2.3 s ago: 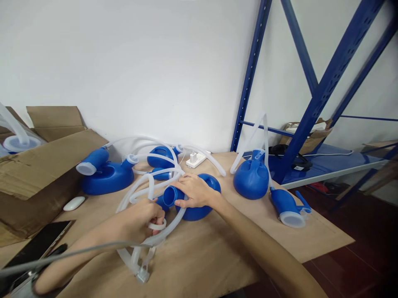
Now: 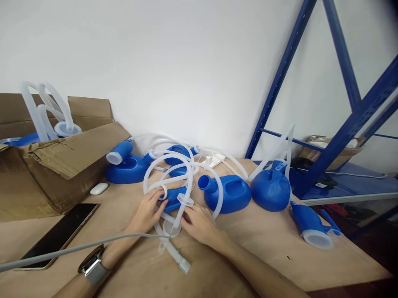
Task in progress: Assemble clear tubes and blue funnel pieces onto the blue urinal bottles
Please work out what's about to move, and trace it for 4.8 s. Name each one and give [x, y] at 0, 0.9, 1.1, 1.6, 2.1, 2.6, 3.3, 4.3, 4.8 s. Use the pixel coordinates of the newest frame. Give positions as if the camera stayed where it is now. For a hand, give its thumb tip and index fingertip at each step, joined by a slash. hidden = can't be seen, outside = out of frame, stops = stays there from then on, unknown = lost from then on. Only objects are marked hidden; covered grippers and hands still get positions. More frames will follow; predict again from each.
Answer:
blue funnel with handle: [175, 199] [177, 196] [178, 195] [173, 213] [181, 223] [171, 203] [182, 199] [187, 194] [180, 200]
coiled clear tube with cap: [185, 187] [183, 179] stops
white plastic ring: [162, 193] [168, 199] [159, 191] [170, 190] [164, 205] [144, 195] [161, 200] [162, 204] [145, 189]
left hand: [166, 199]/[167, 193] [169, 206]/[172, 198] [163, 194]/[165, 191] [161, 192]/[164, 190] [172, 206]/[165, 202] [159, 188]/[153, 193] [170, 201]/[168, 191] [167, 202]/[169, 202] [140, 182]/[141, 183]

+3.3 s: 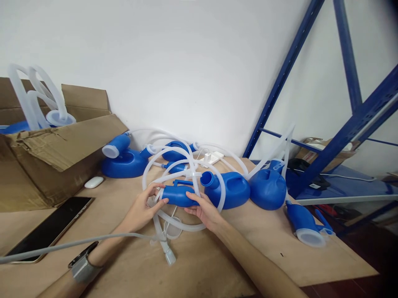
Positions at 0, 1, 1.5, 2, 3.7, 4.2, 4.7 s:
blue funnel with handle: [180, 195] [184, 190] [178, 196] [176, 196] [176, 198] [178, 198] [177, 205]
white plastic ring: [159, 195] [159, 200] [143, 183] [136, 189] [141, 210] stops
white plastic ring: hidden hidden hidden hidden [131, 180] [157, 195] [158, 198]
left hand: [167, 196]/[165, 187] [164, 198]/[166, 198] [137, 177]/[138, 178] [136, 183]/[137, 188] [128, 183]/[129, 183] [160, 185]/[161, 181] [158, 196]/[168, 187]
right hand: [185, 191]/[185, 187] [189, 189]/[190, 181] [184, 195]/[184, 185] [185, 193]/[185, 187] [188, 191]/[183, 189] [191, 192]/[186, 189] [184, 197]/[178, 192]

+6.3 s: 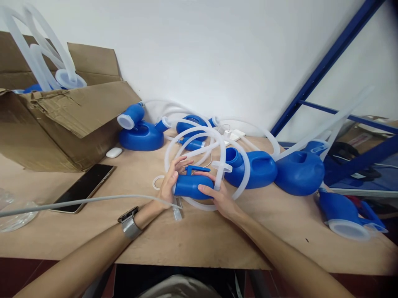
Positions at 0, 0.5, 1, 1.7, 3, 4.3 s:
blue urinal bottle: [252, 170] [252, 170] [252, 170] [252, 170] [243, 172] [230, 179]
blue funnel with handle: [194, 186] [194, 187] [196, 188] [143, 146] [154, 154] [154, 154]
coiled clear tube with cap: [204, 154] [204, 154] [204, 154] [204, 154] [204, 154] [199, 171]
white plastic ring: [159, 182] [159, 182] [159, 182] [159, 182] [158, 182] [202, 151]
white plastic ring: [175, 185] [174, 186] [176, 187] hidden [141, 157] [141, 157]
left hand: [176, 172]/[186, 157] [177, 178]/[182, 156] [183, 198]/[184, 160] [128, 137]/[130, 144] [162, 189]/[167, 173] [205, 160]/[207, 144]
right hand: [197, 185]/[194, 174] [197, 187]/[194, 175] [198, 183]/[191, 176] [206, 168]/[203, 163] [231, 160]/[237, 165] [227, 166]/[226, 159]

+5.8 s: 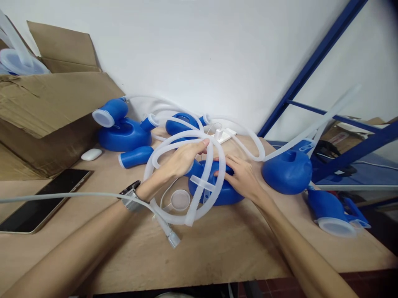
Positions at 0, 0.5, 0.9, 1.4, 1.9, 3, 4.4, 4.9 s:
blue urinal bottle: [218, 184] [218, 182] [222, 178] [224, 176] [226, 175] [228, 174] [246, 170] [246, 170]
blue funnel with handle: [136, 156] [136, 156] [136, 156] [136, 156] [136, 156] [139, 157] [209, 170] [213, 175]
coiled clear tube with cap: [187, 175] [195, 171] [194, 172] [195, 200] stops
white plastic ring: [186, 163] [188, 162] [196, 158] [199, 156] stops
white plastic ring: [121, 161] [121, 161] [121, 161] [121, 161] [121, 161] hidden [192, 158] [193, 163]
translucent round lid: [180, 199] [180, 199] [180, 199] [181, 188] [183, 179] hidden [201, 150] [216, 152]
left hand: [206, 141]/[215, 154] [199, 131]/[216, 153] [200, 144]/[202, 157] unknown
right hand: [215, 168]/[210, 160] [214, 169]/[212, 159] [220, 167]/[221, 154] [215, 180]/[206, 162] [206, 177]/[203, 155] [216, 167]/[212, 157] [209, 186]/[214, 156] [205, 194]/[216, 159]

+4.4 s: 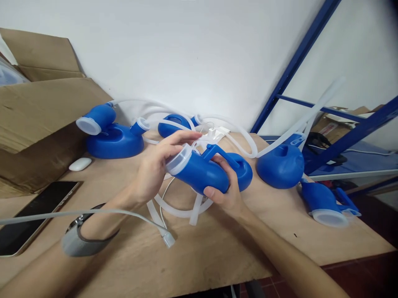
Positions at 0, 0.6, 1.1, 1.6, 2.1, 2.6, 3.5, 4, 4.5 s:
blue funnel with handle: [200, 172] [204, 177] [207, 177] [209, 178] [200, 181] [209, 188] [169, 156] [159, 162] [146, 160]
coiled clear tube with cap: [182, 207] [182, 207] [182, 207] [182, 207] [182, 207] [182, 207] [182, 207] [185, 179] [186, 178]
translucent round lid: [178, 159] [180, 166] [183, 166] [186, 166] [175, 173] [197, 169] [139, 134] [144, 139] [129, 138]
left hand: [183, 142]/[198, 135] [191, 184]/[205, 134] unknown
right hand: [200, 190]/[205, 158] [196, 198]/[206, 162] [200, 199]/[206, 161] [203, 196]/[207, 161] [226, 170]/[217, 145] [212, 171]/[215, 165] [221, 151]/[209, 146] [200, 200]/[188, 183] [215, 159]/[209, 152]

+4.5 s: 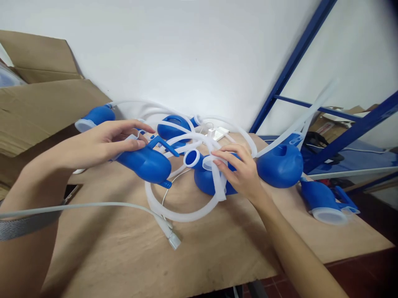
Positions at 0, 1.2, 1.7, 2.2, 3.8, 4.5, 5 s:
blue funnel with handle: [146, 162] [125, 149] [126, 152] [127, 153] hidden hidden [144, 121]
coiled clear tube with cap: [188, 179] [180, 179] [186, 176] [184, 177] [199, 178] [213, 208] [244, 180]
translucent round lid: [129, 140] [93, 142] [94, 144] [96, 146] hidden hidden [108, 98]
left hand: [149, 140]/[153, 133] [125, 125]/[132, 122] [127, 129]/[134, 124] [129, 129]/[135, 125] unknown
right hand: [216, 160]/[210, 153] [219, 176]/[209, 178] [168, 224]/[169, 225] [150, 238]/[147, 229] [170, 128]/[169, 148] [227, 125]/[210, 98] [190, 135]/[192, 132]

